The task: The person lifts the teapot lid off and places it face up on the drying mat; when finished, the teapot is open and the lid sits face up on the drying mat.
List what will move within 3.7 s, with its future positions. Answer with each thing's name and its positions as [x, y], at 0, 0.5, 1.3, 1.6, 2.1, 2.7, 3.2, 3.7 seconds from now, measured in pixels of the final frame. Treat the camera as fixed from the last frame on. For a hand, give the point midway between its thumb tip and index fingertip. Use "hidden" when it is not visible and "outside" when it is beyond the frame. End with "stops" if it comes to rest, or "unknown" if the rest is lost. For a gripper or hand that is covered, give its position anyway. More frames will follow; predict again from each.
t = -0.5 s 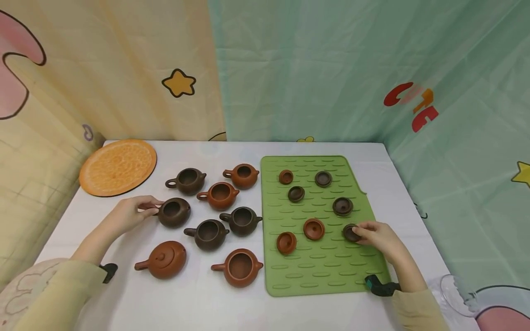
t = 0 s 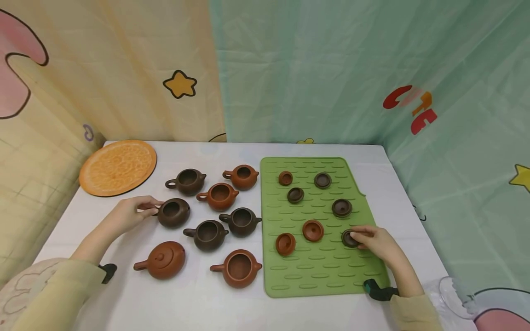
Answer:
reddish-brown teapot lid: [161, 256] [161, 256] [161, 256] [161, 256] hidden hidden [215, 231] [318, 232]
left hand: [156, 210] [155, 207] [147, 255] [147, 263] stops
right hand: [351, 233] [348, 219] [211, 221] [166, 245] [156, 263] [157, 256] [215, 230] [319, 226]

